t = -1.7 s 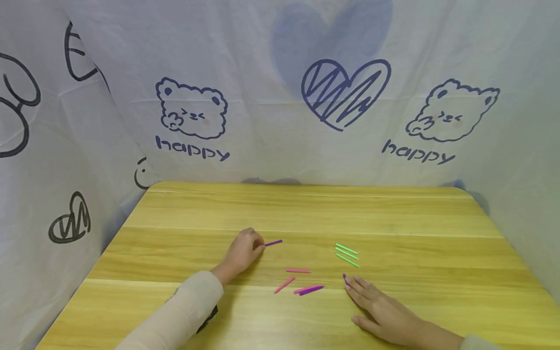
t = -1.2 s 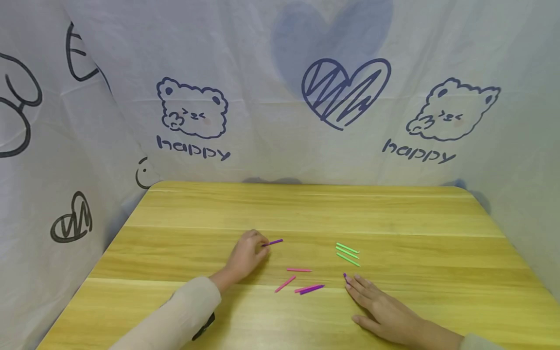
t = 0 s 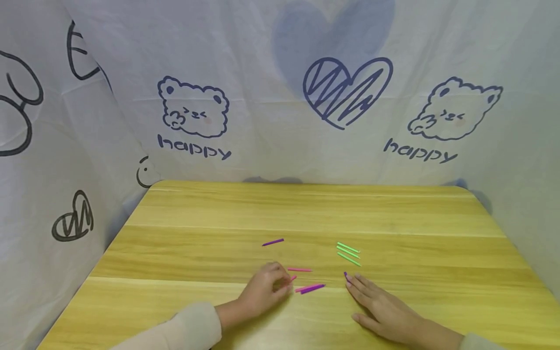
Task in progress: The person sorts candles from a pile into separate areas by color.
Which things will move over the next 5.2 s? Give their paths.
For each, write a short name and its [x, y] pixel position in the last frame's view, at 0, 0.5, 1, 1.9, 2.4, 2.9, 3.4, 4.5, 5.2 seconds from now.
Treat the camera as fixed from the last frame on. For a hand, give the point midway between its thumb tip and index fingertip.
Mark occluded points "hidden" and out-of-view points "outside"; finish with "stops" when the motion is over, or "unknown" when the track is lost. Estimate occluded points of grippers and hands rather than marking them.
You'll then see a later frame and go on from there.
purple candle: [312, 289] [312, 289] [313, 290] [317, 292] [312, 295] [304, 298] [300, 299] [293, 301] [282, 299]
left hand: [288, 279] [296, 288] [299, 288] [301, 289] [297, 292] [290, 293] [284, 294] [280, 295] [270, 294]

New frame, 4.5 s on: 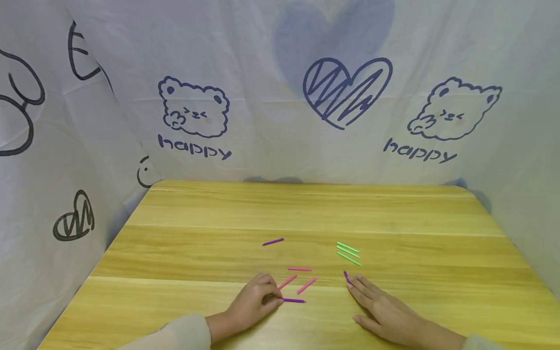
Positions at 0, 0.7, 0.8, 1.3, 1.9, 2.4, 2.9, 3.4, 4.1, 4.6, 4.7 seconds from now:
purple candle: [293, 300] [282, 299] [279, 299] [273, 298] [264, 293] [263, 284] [264, 277] [269, 270] [271, 260] [274, 255] [275, 254]
left hand: [280, 294] [270, 293] [268, 293] [262, 291] [253, 289] [253, 281] [254, 275] [258, 269] [260, 260] [264, 256] [265, 255]

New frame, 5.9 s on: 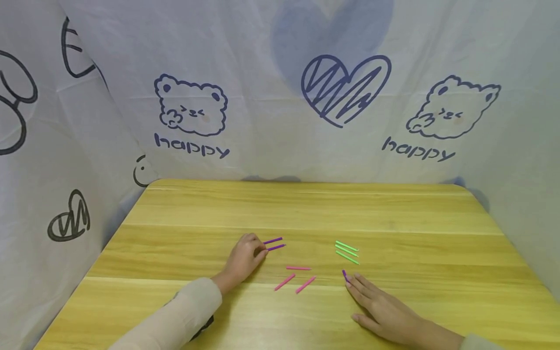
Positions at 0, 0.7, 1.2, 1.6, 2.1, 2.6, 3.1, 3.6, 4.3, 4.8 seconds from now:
purple candle: [347, 278] [347, 278] [347, 278] [347, 278] [347, 278] [348, 282] [346, 280] [340, 276] [331, 270] [324, 265]
left hand: [266, 248] [273, 253] [279, 278] [279, 291] stops
right hand: [342, 291] [342, 292] [341, 292] [342, 291] [347, 289] [346, 289] [347, 285] [345, 278] [335, 271] [328, 265]

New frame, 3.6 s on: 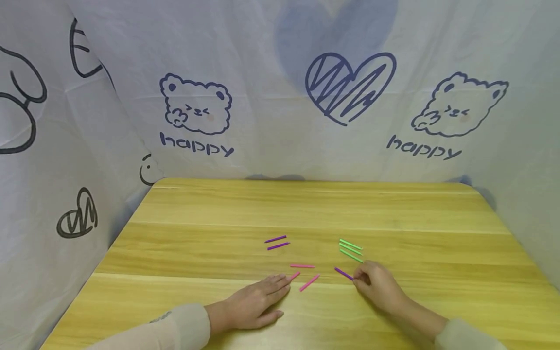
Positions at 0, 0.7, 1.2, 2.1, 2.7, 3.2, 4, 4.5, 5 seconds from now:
purple candle: [345, 274] [335, 268] [328, 264] [314, 259] [309, 257] [305, 257] [302, 256] [301, 258] [296, 253]
right hand: [349, 276] [340, 270] [332, 264] [320, 256] [314, 253] [310, 253] [307, 252] [304, 253] [299, 248]

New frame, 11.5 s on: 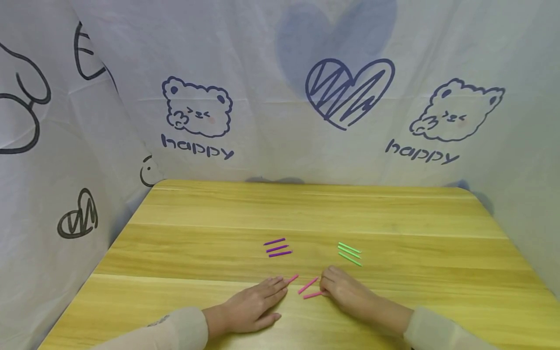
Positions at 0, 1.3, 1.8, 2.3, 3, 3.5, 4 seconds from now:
pink candle: [290, 281] [290, 281] [289, 282] [288, 282] [283, 287] [280, 291] [278, 297]
left hand: [282, 295] [279, 282] [278, 282] [276, 282] [270, 287] [267, 290] [266, 295]
right hand: [317, 287] [325, 289] [327, 294] [329, 294] [326, 291] [322, 286] [319, 285]

